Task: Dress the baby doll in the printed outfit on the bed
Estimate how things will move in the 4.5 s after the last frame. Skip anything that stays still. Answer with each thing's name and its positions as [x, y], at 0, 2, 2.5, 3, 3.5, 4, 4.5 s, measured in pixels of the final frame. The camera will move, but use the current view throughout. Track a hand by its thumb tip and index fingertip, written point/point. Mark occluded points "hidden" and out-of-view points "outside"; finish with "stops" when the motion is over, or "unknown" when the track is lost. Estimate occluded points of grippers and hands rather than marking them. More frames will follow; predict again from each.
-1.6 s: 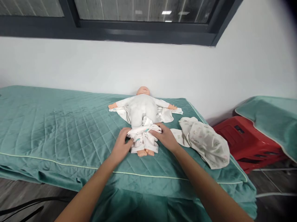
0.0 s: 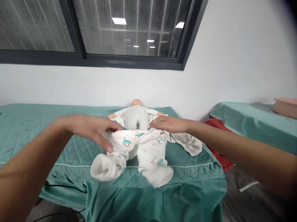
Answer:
baby doll: [136, 115] hidden [109, 111] [91, 111] [93, 113] stops
teal-printed baby pants: [138, 148] [116, 150] [116, 150] [116, 150] [115, 146] [117, 135] [135, 140]
white baby shirt: [153, 118] [153, 118] [153, 118] [153, 118] [139, 119] [144, 129] [155, 141]

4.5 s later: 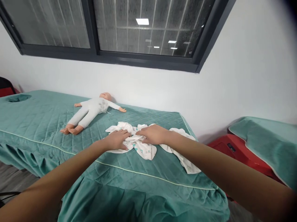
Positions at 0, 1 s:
white baby shirt: [146, 146] [139, 145]
left hand: [128, 148]/[131, 137] [130, 152]/[139, 142]
right hand: [143, 142]/[137, 136] [140, 137]/[129, 134]

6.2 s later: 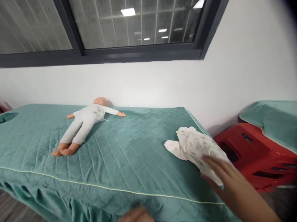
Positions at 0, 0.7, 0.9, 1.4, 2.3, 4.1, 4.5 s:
cream printed baby shirt: [174, 149] [143, 138] [144, 138] [149, 130] [147, 128] [154, 134] [149, 132]
cream green-printed baby pants: [202, 151] [132, 127] [132, 128] [134, 134] [133, 136] [201, 148] [204, 150]
left hand: [149, 205]/[151, 206] [143, 142]/[142, 131] [139, 133]/[140, 129] [131, 130]/[132, 126] [121, 130]/[126, 126] [161, 146]/[163, 137] [167, 124]/[168, 124]

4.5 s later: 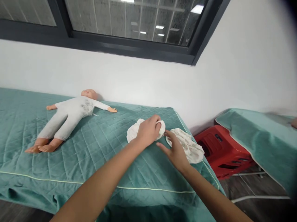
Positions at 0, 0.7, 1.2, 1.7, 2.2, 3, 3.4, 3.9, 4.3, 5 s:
cream printed baby shirt: [142, 131] [123, 120] [124, 134] [135, 141] [141, 149] [135, 151] [135, 141] [135, 128] stops
left hand: [159, 124]/[160, 124] [100, 95]/[104, 92] [86, 117]/[90, 105] [111, 123]/[120, 118] [101, 125]/[105, 122] [128, 132]/[124, 126] [130, 126]/[125, 118] [131, 116]/[126, 110] [130, 116]/[126, 110] [131, 118]/[126, 114]
right hand: [159, 142]/[163, 130] [144, 103]/[132, 99] [155, 117]/[151, 117] [164, 122]/[150, 120] [184, 130]/[177, 128] [136, 133]/[144, 130] [141, 125]/[147, 117] [140, 117]/[146, 112] [143, 117]/[149, 111] [141, 118]/[147, 115]

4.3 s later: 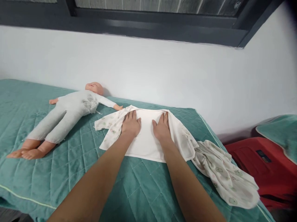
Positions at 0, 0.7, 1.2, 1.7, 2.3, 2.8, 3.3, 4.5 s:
left hand: [139, 117]/[135, 110] [140, 121]/[134, 114] [142, 130]/[137, 122] [139, 146]/[139, 135] [107, 140]/[112, 133] [108, 140]/[110, 137] [128, 136]/[128, 132] [110, 122]/[112, 120]
right hand: [155, 119]/[164, 113] [153, 121]/[161, 117] [145, 128]/[148, 121] [146, 151]/[149, 138] [127, 115]/[135, 110] [131, 110]/[130, 110] [143, 116]/[142, 112] [142, 118]/[143, 115]

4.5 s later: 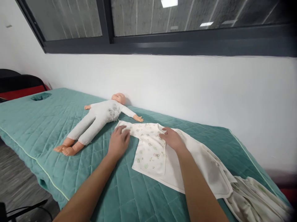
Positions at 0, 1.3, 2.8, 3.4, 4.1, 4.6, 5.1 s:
cream printed baby shirt: [169, 157] [160, 157] [169, 159] [169, 159] [163, 154] stops
left hand: [129, 134]/[131, 131] [123, 155]/[126, 151] [125, 156]/[128, 154] [127, 157]/[130, 155] [159, 151]/[157, 141] [156, 131]/[152, 122] [154, 131]/[152, 123]
right hand: [161, 134]/[162, 130] [173, 135]/[170, 133] unknown

